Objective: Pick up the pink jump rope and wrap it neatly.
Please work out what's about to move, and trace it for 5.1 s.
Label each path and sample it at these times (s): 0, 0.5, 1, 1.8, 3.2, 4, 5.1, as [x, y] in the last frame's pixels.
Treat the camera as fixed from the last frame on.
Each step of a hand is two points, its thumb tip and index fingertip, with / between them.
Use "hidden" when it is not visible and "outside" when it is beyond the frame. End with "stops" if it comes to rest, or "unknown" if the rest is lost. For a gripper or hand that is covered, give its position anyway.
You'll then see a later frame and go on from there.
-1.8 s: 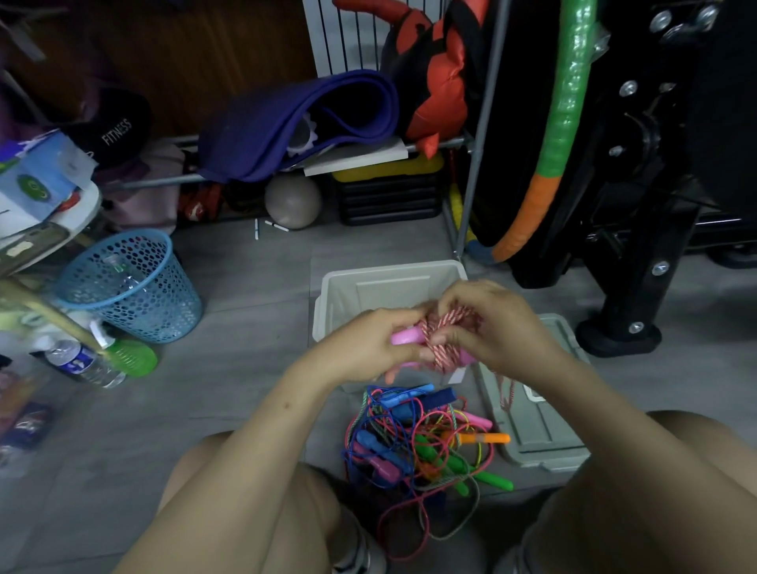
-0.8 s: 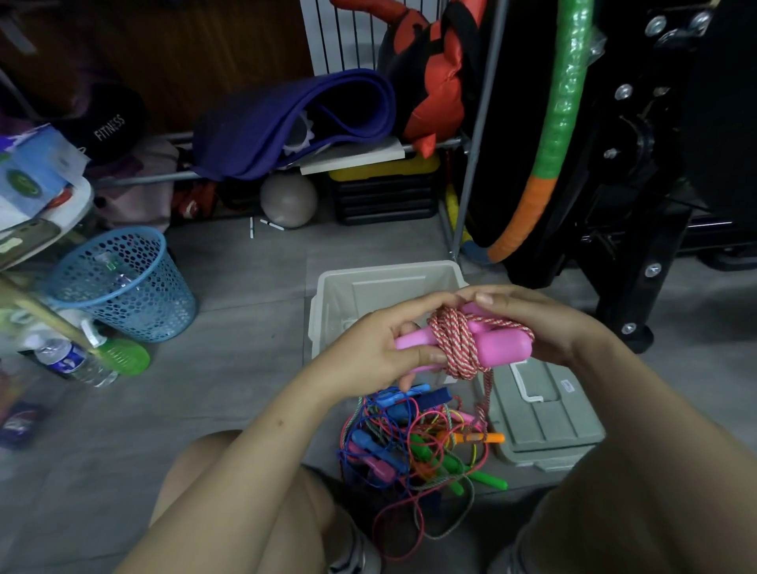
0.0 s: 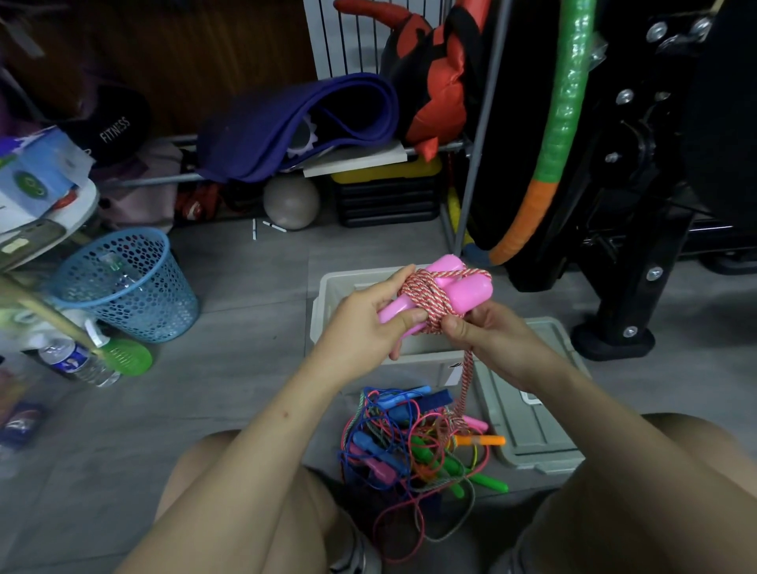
pink jump rope with red-and-white striped cord: [435, 298] [429, 280] [435, 276] [430, 274] [461, 326] [432, 295] [466, 355]
left hand: [422, 310]/[417, 257] [416, 286]/[421, 274] [422, 281]/[430, 267] [415, 273]/[422, 265] [451, 339]/[454, 273] [418, 294]/[411, 267] [461, 364]/[467, 334]
right hand: [433, 319]/[418, 315] [430, 299]/[432, 343] [438, 293]/[426, 347] [430, 291]/[407, 327] [499, 265]/[443, 299] [428, 321]/[421, 344] [453, 342]/[463, 323]

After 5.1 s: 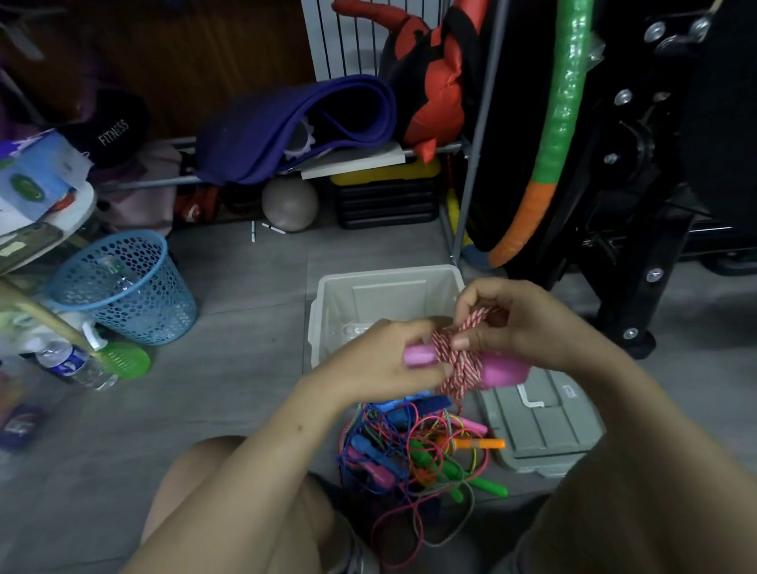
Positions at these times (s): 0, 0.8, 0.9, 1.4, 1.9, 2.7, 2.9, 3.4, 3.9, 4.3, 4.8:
pink jump rope with red-and-white striped cord: [461, 360] [472, 352] [465, 346] [440, 333] [437, 314] [440, 305] [438, 302] [419, 290] [428, 288] [440, 294] [437, 289]
left hand: [457, 369]/[462, 338] [469, 374]/[480, 307] [460, 362]/[470, 299] [438, 344]/[445, 288] [431, 323]/[430, 262] [423, 305]/[415, 280] [422, 301]/[414, 271] [403, 284]/[403, 281] [402, 284]/[411, 291] [415, 289]/[428, 302] [426, 289]/[419, 259]
right hand: [448, 347]/[458, 327] [464, 341]/[454, 320] [465, 338]/[447, 309] [502, 347]/[447, 304] [428, 331]/[410, 328] [427, 336]/[421, 355] [423, 331]/[425, 355] [434, 321]/[434, 311] [441, 301]/[433, 282] [437, 301]/[437, 287] [448, 284]/[448, 260]

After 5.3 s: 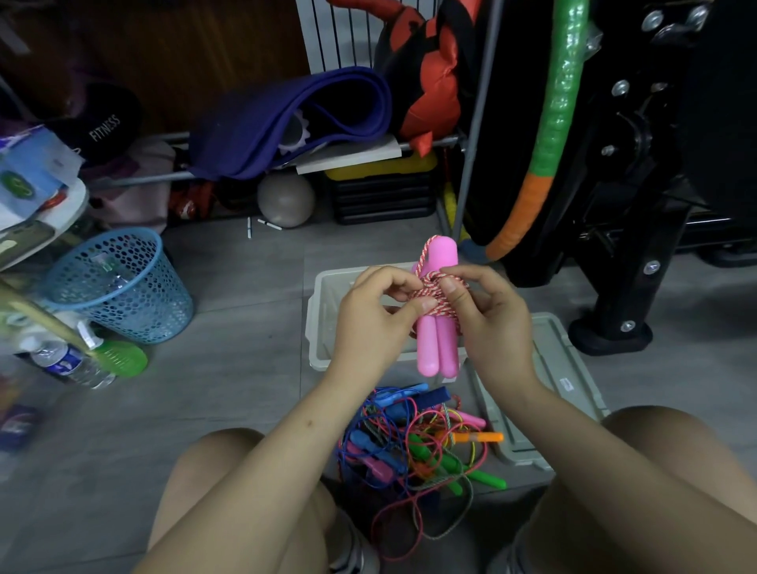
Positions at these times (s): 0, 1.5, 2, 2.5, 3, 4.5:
pink jump rope with red-and-white striped cord: [436, 301] [434, 295] [446, 288] [440, 281] [409, 265] [453, 282]
left hand: [429, 300]/[424, 287] [429, 286]/[427, 276] [431, 288]/[429, 263] [435, 306]/[432, 267] [397, 283]/[393, 259] [445, 309]/[440, 267]
right hand: [443, 279]/[442, 272] [438, 276]/[430, 251] [459, 269]/[457, 265] [456, 274]/[456, 272] [462, 275]/[460, 277] [447, 277]/[440, 259]

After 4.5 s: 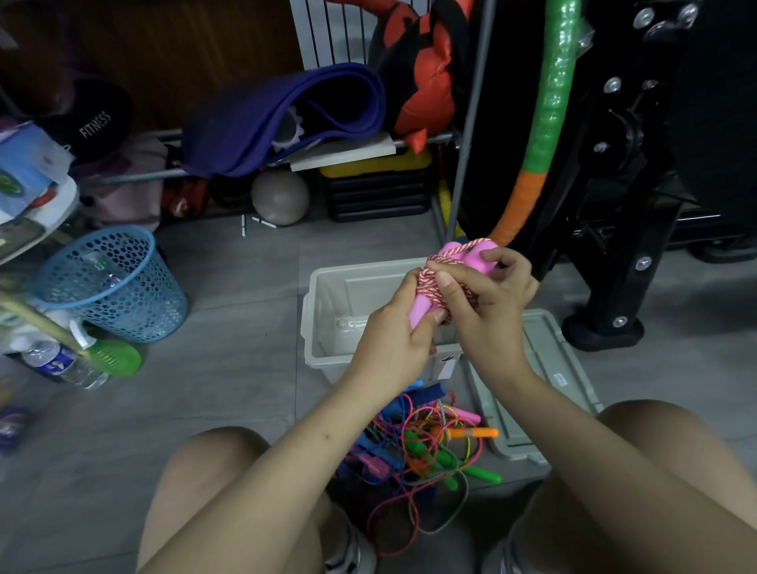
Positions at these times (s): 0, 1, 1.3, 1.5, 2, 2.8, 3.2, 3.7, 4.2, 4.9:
pink jump rope with red-and-white striped cord: [447, 278] [442, 284] [440, 283] [440, 285] [439, 285] [445, 276] [455, 274] [441, 280] [434, 281] [414, 289]
left hand: [439, 305]/[434, 264] [415, 287]/[426, 275] [409, 279]/[415, 277] [412, 283]/[417, 281] [412, 280]/[416, 292] [412, 286]/[411, 279] [425, 299]/[429, 288] [426, 288]/[417, 290] [410, 289]/[404, 288] [396, 269]/[415, 286]
right hand: [441, 273]/[434, 255] [429, 284]/[457, 229] [439, 278]/[456, 227] [423, 292]/[458, 226] [429, 275]/[444, 228] [430, 277]/[471, 230] [435, 269]/[447, 251] [442, 257]/[425, 266] [437, 274]/[419, 277] [434, 271]/[411, 268]

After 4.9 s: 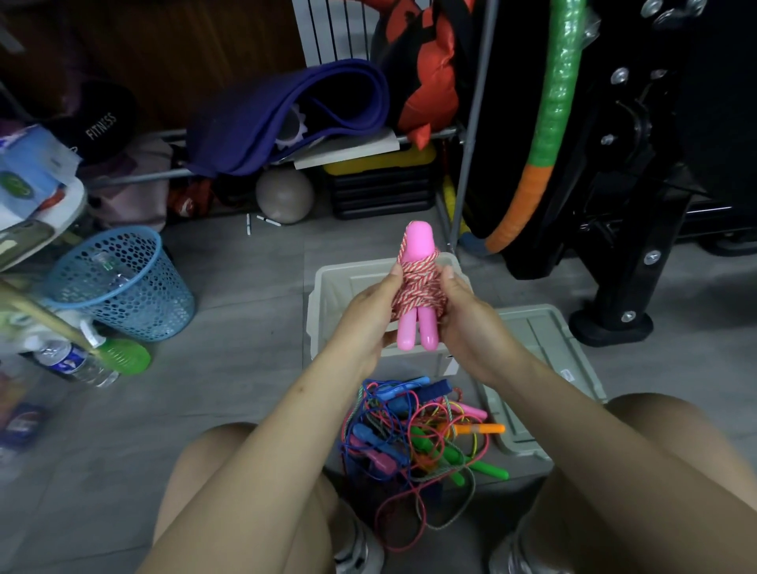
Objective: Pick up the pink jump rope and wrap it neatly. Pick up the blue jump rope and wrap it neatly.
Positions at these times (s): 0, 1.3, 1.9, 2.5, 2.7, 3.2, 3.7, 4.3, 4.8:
pink jump rope with red-and-white striped cord: [419, 285] [310, 424] [309, 416] [315, 422] stops
blue jump rope with light blue handles: [378, 427] [378, 427] [378, 427] [378, 427] [378, 427] [379, 442] [374, 442] [365, 437] [351, 395]
left hand: [401, 265]/[420, 282] [309, 422]/[302, 423] [323, 421]/[315, 419] [392, 420]/[386, 420] [394, 436]/[389, 438] [376, 440]/[372, 435] [367, 439]/[371, 437] [359, 420]/[361, 427] [347, 381]/[344, 388]
right hand: [439, 267]/[416, 265] [314, 419]/[317, 418] [339, 413]/[341, 407] [419, 419]/[419, 413] [413, 430]/[411, 426] [397, 450]/[398, 442] [384, 460]/[392, 454] [382, 451]/[391, 458] [360, 405]/[364, 401]

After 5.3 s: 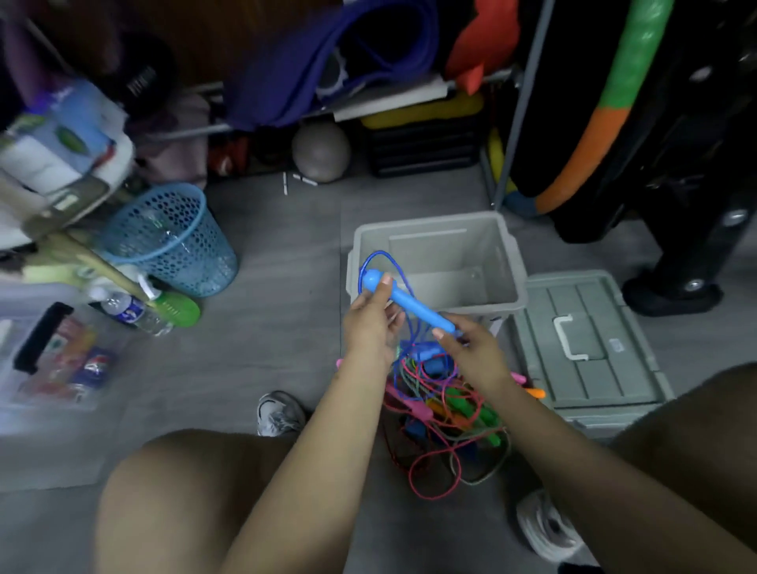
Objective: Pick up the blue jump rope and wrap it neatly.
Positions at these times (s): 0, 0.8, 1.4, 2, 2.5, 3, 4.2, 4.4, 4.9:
blue jump rope with light blue handles: [408, 304] [504, 206] [381, 214] [465, 250] [424, 275] [402, 276] [403, 282] [376, 279] [450, 295]
left hand: [391, 279]/[389, 286] [468, 235]/[485, 227] [385, 218]/[388, 222] [441, 216]/[482, 245] [442, 217]/[446, 246] [371, 201]/[378, 218] [401, 225]/[409, 229] [395, 227]/[393, 237] [491, 291]/[480, 293]
right hand: [434, 333]/[434, 321] [565, 119]/[550, 152] [466, 308]/[477, 328] [486, 227]/[483, 239] [487, 232]/[486, 251] [470, 279]/[502, 315] [470, 286]/[486, 316] [494, 272]/[513, 293] [483, 233]/[466, 243]

